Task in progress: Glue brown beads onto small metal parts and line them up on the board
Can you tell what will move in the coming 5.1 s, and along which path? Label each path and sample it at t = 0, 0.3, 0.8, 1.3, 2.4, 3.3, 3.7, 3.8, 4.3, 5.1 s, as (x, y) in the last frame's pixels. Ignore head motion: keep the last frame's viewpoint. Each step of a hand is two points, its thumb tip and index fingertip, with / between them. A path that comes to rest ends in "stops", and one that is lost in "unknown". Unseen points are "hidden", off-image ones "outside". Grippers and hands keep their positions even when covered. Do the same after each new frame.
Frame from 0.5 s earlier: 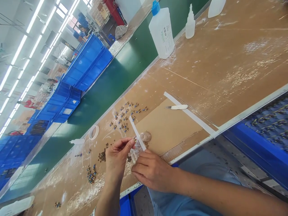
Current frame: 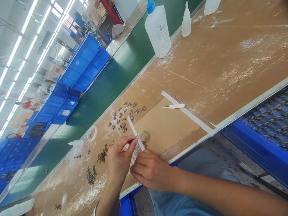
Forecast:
small metal part: (138, 137) (141, 137) (127, 146) (118, 171) (125, 170) (129, 164) (129, 163) (129, 163) (128, 166) (127, 179)
left hand: (136, 140)/(137, 140) (138, 139)/(140, 139) (125, 151)/(124, 149) (117, 174)/(116, 173) (124, 173)/(126, 171) (128, 166)/(130, 166) (128, 166)/(130, 166) (128, 166)/(131, 166) (126, 169)/(127, 168) (125, 185)/(128, 182)
right hand: (132, 170)/(134, 173) (131, 171)/(136, 174) (133, 171)/(134, 174) (132, 167)/(129, 171) (132, 164)/(128, 166) (137, 164)/(133, 168) (137, 164)/(134, 169) (137, 164)/(135, 169) (135, 165)/(132, 168) (132, 178)/(128, 180)

